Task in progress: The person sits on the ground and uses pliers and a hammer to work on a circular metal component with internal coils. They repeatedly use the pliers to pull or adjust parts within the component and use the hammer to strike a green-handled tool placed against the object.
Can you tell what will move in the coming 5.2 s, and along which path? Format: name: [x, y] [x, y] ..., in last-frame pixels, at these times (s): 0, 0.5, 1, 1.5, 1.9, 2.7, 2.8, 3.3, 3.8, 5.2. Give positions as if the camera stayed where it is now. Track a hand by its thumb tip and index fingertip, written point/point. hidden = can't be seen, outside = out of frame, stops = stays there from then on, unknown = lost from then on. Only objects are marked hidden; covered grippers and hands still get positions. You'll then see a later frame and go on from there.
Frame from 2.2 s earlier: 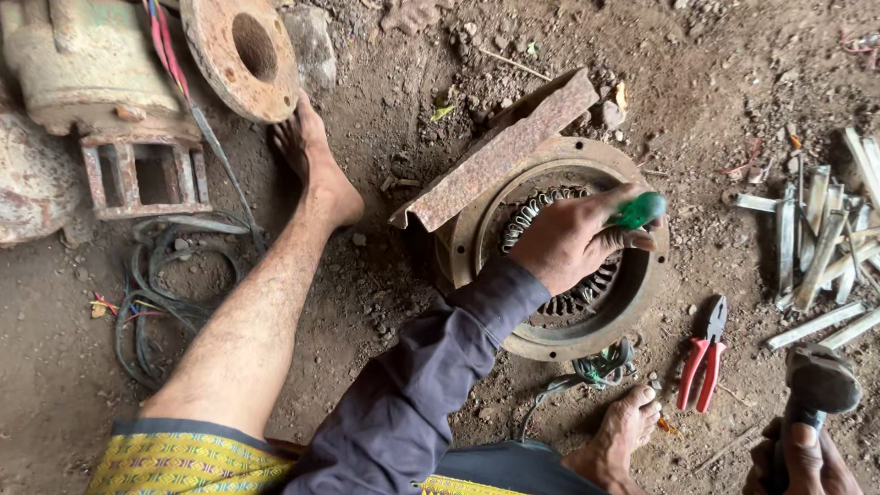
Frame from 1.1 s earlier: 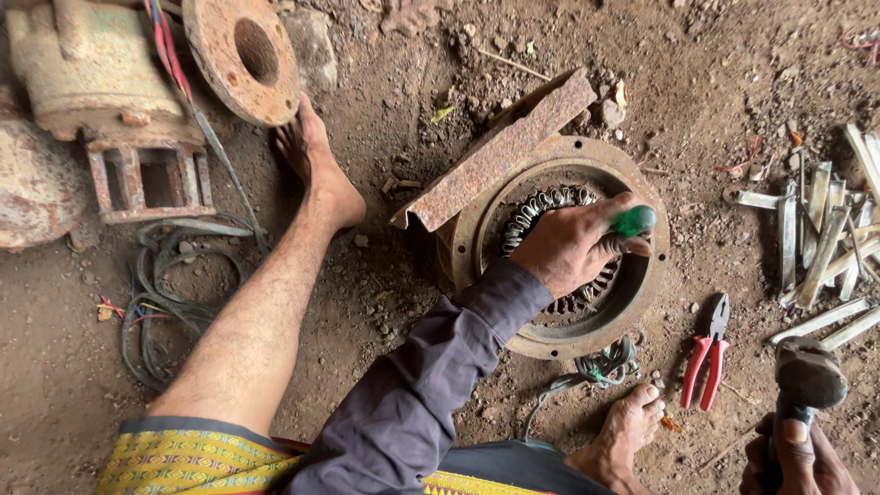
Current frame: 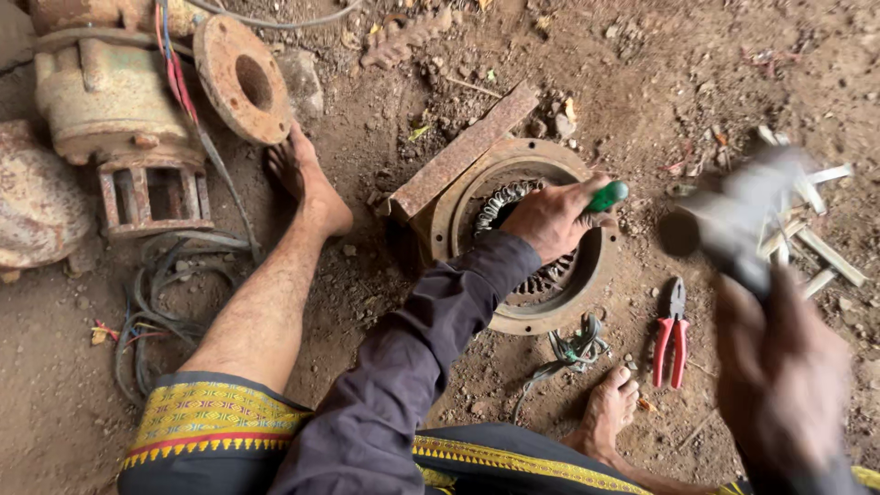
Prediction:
green-handled screwdriver: [602, 199] [604, 205] [605, 200] [602, 210] [603, 218] [514, 67] outside [401, 438] [390, 306] [408, 120]
steel hammer: [743, 254] [655, 223] [661, 270] [660, 295] [640, 282] [771, 372] [763, 350] [748, 332] [746, 396] [746, 396]
red-handled pliers: [672, 331] [672, 331] [672, 331] [672, 331] [672, 331] [672, 331] [672, 331] [672, 331] [670, 320] [644, 246]
left hand: [585, 213]/[608, 176] [600, 206]/[621, 172] [612, 221]/[617, 194] [609, 226]/[617, 204] [603, 233]/[608, 210] [612, 17]/outside [452, 174]/[424, 132] [399, 426]/[367, 438] [403, 313]/[370, 311] [412, 125]/[405, 140]
right hand: [762, 285]/[733, 271] [680, 245]/[693, 258] [677, 258]/[682, 271] [693, 275]/[698, 269] [693, 269]/[689, 257] [773, 382]/[753, 395] [773, 371]/[756, 387] [760, 361]/[776, 394] [633, 347]/[669, 343] [685, 277]/[660, 233]

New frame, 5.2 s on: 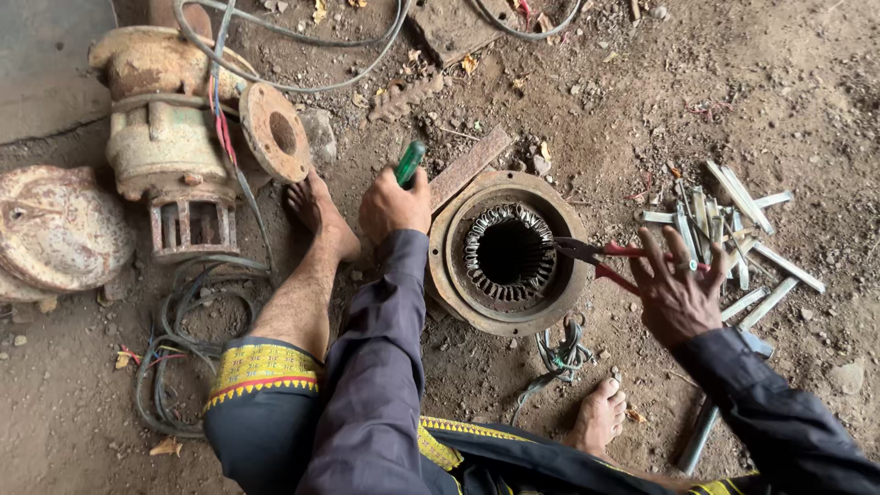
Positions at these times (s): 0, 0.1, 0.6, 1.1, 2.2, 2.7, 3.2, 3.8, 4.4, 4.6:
green-handled screwdriver: [408, 164] [408, 164] [411, 163] [415, 163] [414, 176] [418, 173] [427, 166] [426, 165] [439, 163] [434, 167]
red-handled pliers: [605, 256] [604, 255] [603, 241] [585, 244] [588, 229] [587, 242] [585, 244] [563, 236] [576, 254] [595, 267]
left hand: [412, 168]/[406, 180] [412, 169]/[404, 176] [416, 172]/[411, 184] [417, 170]/[410, 176] [424, 179]/[414, 186] [426, 179]/[418, 189] [433, 174]/[423, 180] [429, 173]/[423, 182] [441, 170]/[430, 174] [437, 172]/[426, 181]
right hand: [655, 292]/[630, 254] [656, 285]/[632, 247] [657, 260]/[641, 240] [629, 244]/[630, 215] [642, 245]/[635, 216] [662, 258]/[633, 219] [660, 263]/[614, 238] [625, 243]/[589, 211] [634, 274]/[616, 252] [640, 313]/[619, 300]

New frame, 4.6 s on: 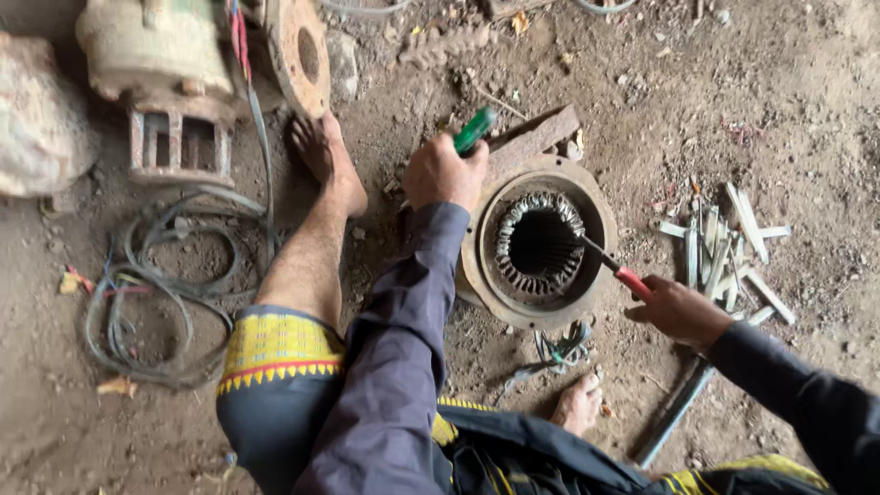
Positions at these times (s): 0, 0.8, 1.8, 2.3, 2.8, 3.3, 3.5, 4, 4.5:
green-handled screwdriver: [473, 132] [467, 148] [454, 125] [414, 240] [491, 257] [494, 174] [499, 167] [456, 131] [461, 134]
red-handled pliers: [622, 274] [620, 263] [666, 321] [694, 356] [628, 372] [615, 383] [616, 374] [626, 357] [624, 302]
left hand: [475, 139]/[460, 146] [470, 158]/[460, 159] [469, 134]/[443, 135] [453, 243]/[424, 239] [523, 276]/[483, 256] [512, 185]/[482, 186] [511, 173]/[484, 169] [467, 137]/[432, 121] [479, 135]/[451, 153]
right hand: [630, 317]/[611, 300] [654, 273]/[661, 249] [868, 345]/[843, 295] [672, 398]/[697, 350] [620, 389]/[612, 365] [617, 404]/[615, 372] [609, 385]/[611, 363] [610, 377]/[620, 375] [644, 335]/[629, 308]

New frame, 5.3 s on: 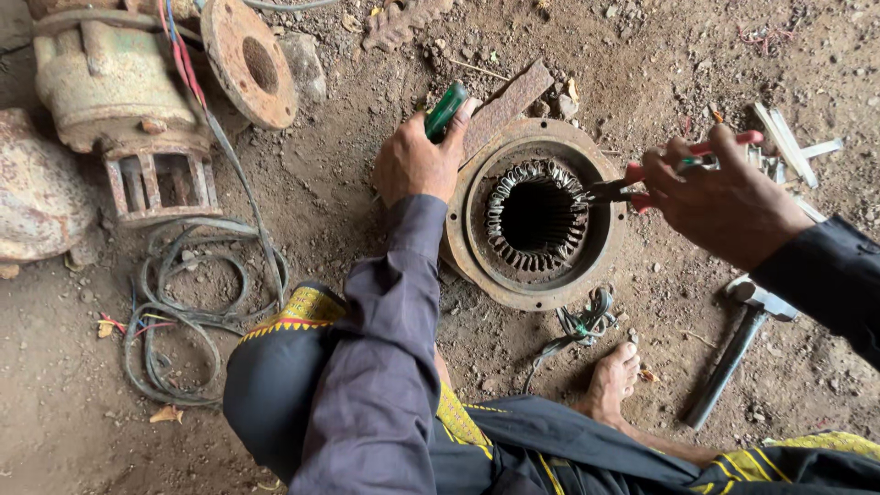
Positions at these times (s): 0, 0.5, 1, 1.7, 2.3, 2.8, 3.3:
green-handled screwdriver: [444, 111] [444, 142] [441, 132] [439, 105] [448, 103] stops
red-handled pliers: [635, 186] [647, 214] [638, 243] [653, 191] [649, 181] [637, 194] [631, 212]
left hand: [464, 110]/[438, 140] [461, 133]/[436, 162] [463, 126]/[437, 159] [457, 100]/[433, 130] [464, 103]/[438, 132] stops
right hand: [684, 194]/[647, 163] [679, 243]/[659, 216] [635, 269]/[632, 250] [698, 217]/[656, 186] [690, 199]/[656, 170] [667, 207]/[664, 174] [640, 227]/[646, 217]

